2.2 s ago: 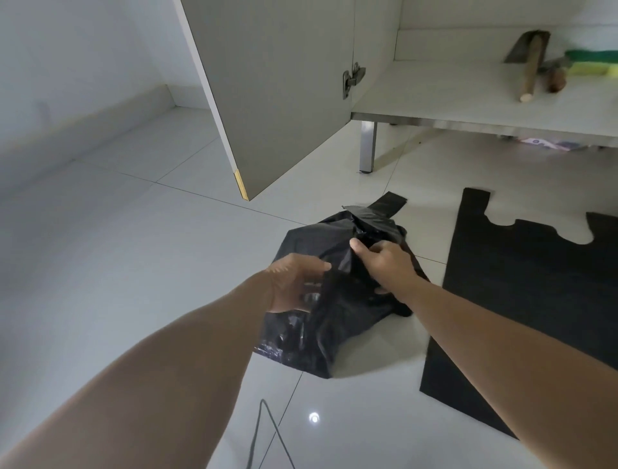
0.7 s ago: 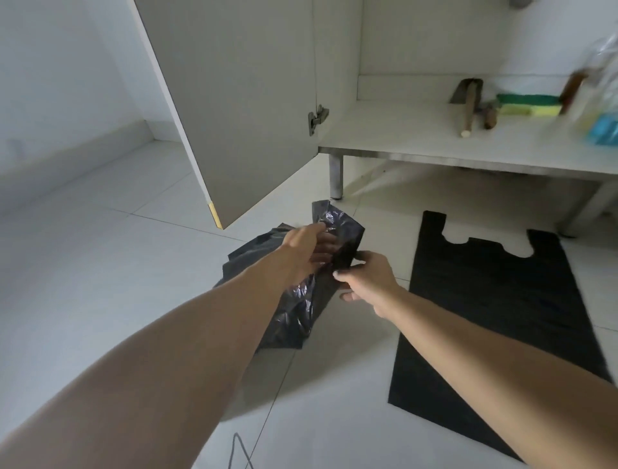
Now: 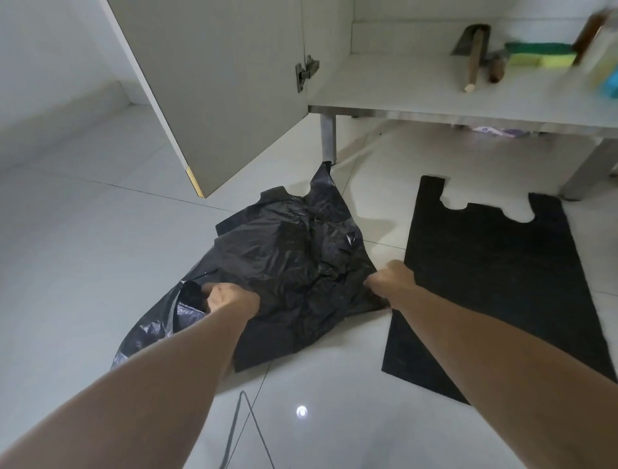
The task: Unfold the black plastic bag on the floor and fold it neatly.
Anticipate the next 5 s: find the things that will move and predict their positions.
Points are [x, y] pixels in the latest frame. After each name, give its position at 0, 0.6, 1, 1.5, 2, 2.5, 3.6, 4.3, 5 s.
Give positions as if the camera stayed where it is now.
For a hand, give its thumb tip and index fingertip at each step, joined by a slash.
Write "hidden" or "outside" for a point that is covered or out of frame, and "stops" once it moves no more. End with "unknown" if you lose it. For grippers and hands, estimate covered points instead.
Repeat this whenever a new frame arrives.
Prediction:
black plastic bag: [295, 271] [420, 202] [528, 243] [507, 277] [499, 277] [509, 294] [508, 306] [506, 316] [506, 310]
left hand: [249, 302]/[211, 296] [350, 225]/[335, 220] [437, 256]/[416, 241] [431, 286]/[419, 281] [412, 287]/[405, 265] [412, 313]/[389, 284] [402, 349]/[381, 311] [393, 366]/[379, 322] [484, 358]/[482, 323]
right hand: [368, 283]/[381, 281] [540, 193]/[533, 182] outside [604, 349]/[606, 339] [608, 356]/[614, 335] [613, 401]/outside outside outside [526, 369]/[521, 339]

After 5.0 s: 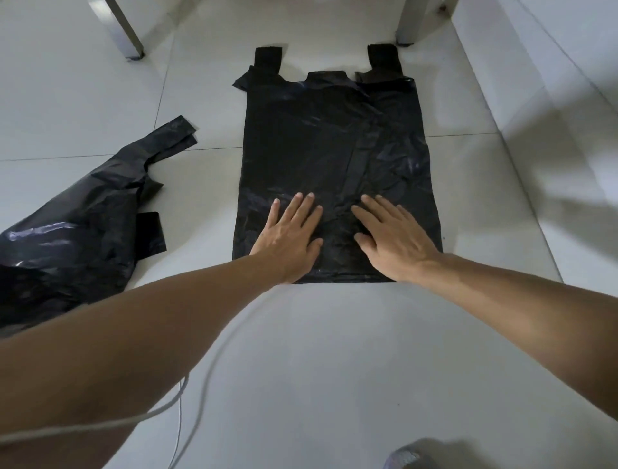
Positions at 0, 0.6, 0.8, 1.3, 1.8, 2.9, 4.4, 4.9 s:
black plastic bag: [336, 182] [336, 181] [337, 181] [336, 180] [337, 185] [331, 179] [334, 165] [337, 172]
left hand: [323, 236]/[321, 203] [311, 243]/[300, 204] [297, 239]/[286, 201] [319, 206]/[309, 173] [314, 187]/[302, 154] [293, 139]/[278, 111] [290, 138]/[265, 109] [290, 136]/[263, 110]
right hand: [357, 233]/[355, 206] [363, 237]/[377, 205] [377, 235]/[394, 205] [358, 194]/[369, 167] [362, 192]/[377, 167] [341, 126]/[350, 109] [277, 73]/[276, 61] [316, 102]/[322, 81]

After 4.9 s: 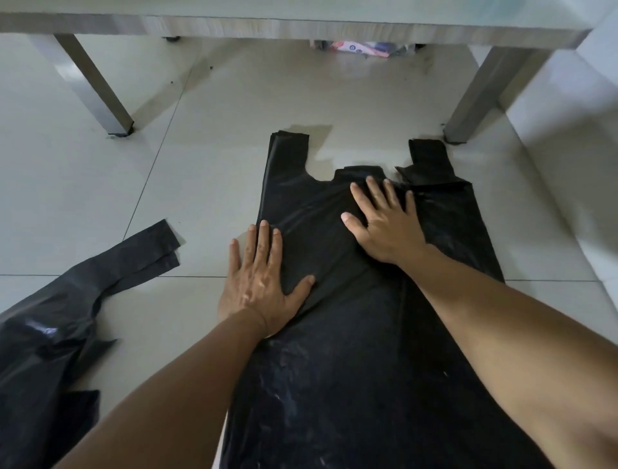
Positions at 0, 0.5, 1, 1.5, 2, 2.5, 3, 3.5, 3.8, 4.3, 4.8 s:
black plastic bag: [372, 319] [374, 341] [381, 348] [378, 333] [378, 331] [387, 359] [384, 365] [387, 380] [383, 380] [381, 377] [354, 405]
left hand: [311, 272]/[275, 224] [308, 274]/[270, 227] [414, 293]/[386, 243] [410, 299]/[384, 246] [409, 297]/[381, 246] [350, 290]/[325, 240] [262, 380]/[222, 354] [251, 445]/[216, 413] [246, 455]/[218, 422] [246, 457]/[227, 436] outside
right hand: [346, 214]/[353, 184] [429, 271]/[443, 238] [427, 269]/[441, 236] [426, 191]/[433, 167] [496, 244]/[496, 245] [492, 305]/[499, 273] [533, 394]/[543, 357] outside outside outside/[520, 460] outside

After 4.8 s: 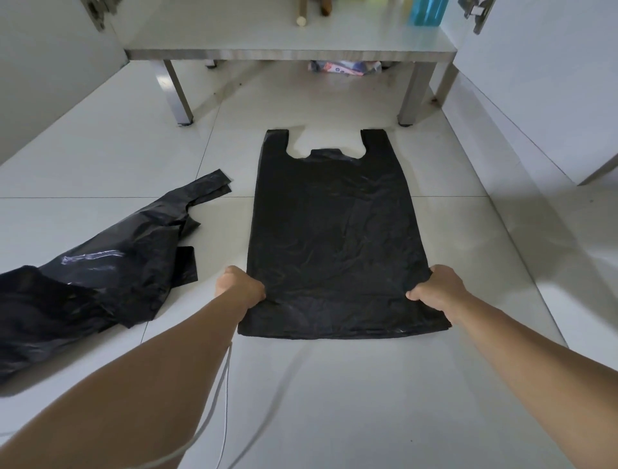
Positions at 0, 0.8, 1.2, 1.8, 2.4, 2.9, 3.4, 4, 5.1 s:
black plastic bag: [336, 242] [339, 242] [335, 234] [332, 227] [335, 238] [332, 242] stops
black plastic bag: [101, 271] [101, 271] [101, 271] [101, 271] [101, 271] [101, 271] [101, 271] [147, 266] [167, 198]
left hand: [262, 292]/[239, 284] [373, 207]/[359, 182] [369, 206]/[357, 180] [368, 204]/[356, 178] [354, 203]/[346, 180] [308, 203]/[295, 183] [134, 269]/[125, 249] [57, 270]/[40, 267] outside
right hand: [409, 297]/[421, 285] [387, 193]/[380, 175] [364, 177]/[364, 162] [364, 145]/[371, 136] [372, 193]/[378, 177] [352, 192]/[360, 175] [224, 207]/[233, 200] [127, 275]/[124, 274] [158, 130]/[163, 132]

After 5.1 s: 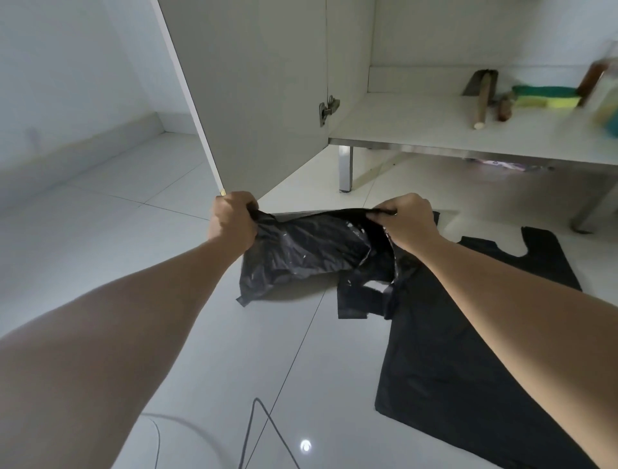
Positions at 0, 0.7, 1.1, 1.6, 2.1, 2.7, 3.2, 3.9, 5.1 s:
black plastic bag: [314, 247] [340, 226] [438, 165] [497, 283] [523, 268] [484, 321] [482, 308] [479, 321] [469, 327]
black plastic bag: [367, 285] [286, 296] stops
left hand: [240, 218]/[255, 214] [280, 242]/[272, 236] [332, 168]/[334, 150] [405, 285]/[422, 283] [443, 254]/[450, 248] [422, 323]/[436, 315] [436, 300]/[431, 288] [417, 345]/[426, 338] [402, 377]/[387, 337]
right hand: [370, 209]/[370, 210] [425, 170]/[412, 161] [551, 65]/[559, 81] outside outside [600, 364]/[596, 349] outside/[614, 291] outside/[613, 337] [599, 442]/outside

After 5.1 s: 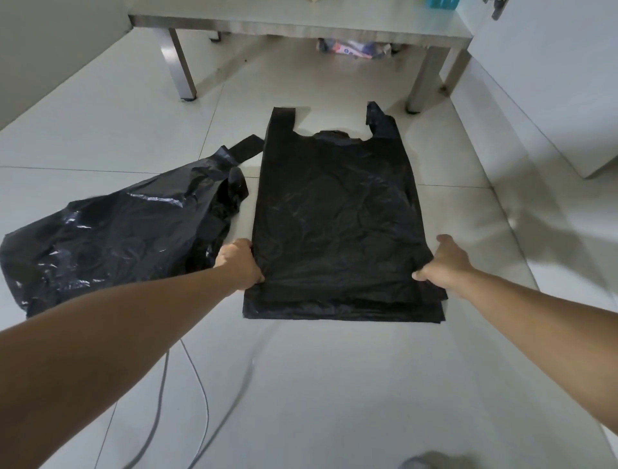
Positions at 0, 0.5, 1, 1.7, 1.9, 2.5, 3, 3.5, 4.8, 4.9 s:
left hand: [265, 280]/[248, 249] [261, 276]/[253, 251] [337, 250]/[328, 223] [330, 268]/[319, 233] [323, 266]/[310, 230] [335, 269]/[324, 233] [333, 226]/[322, 199] [335, 200]/[324, 173] [342, 195]/[330, 169] [342, 195]/[330, 169]
right hand: [412, 276]/[437, 243] [414, 292]/[438, 248] [398, 239]/[391, 221] [359, 264]/[366, 239] [373, 264]/[382, 238] [364, 264]/[373, 240] [356, 217]/[362, 195] [358, 216]/[364, 197] [388, 111]/[399, 106] [400, 106]/[414, 98]

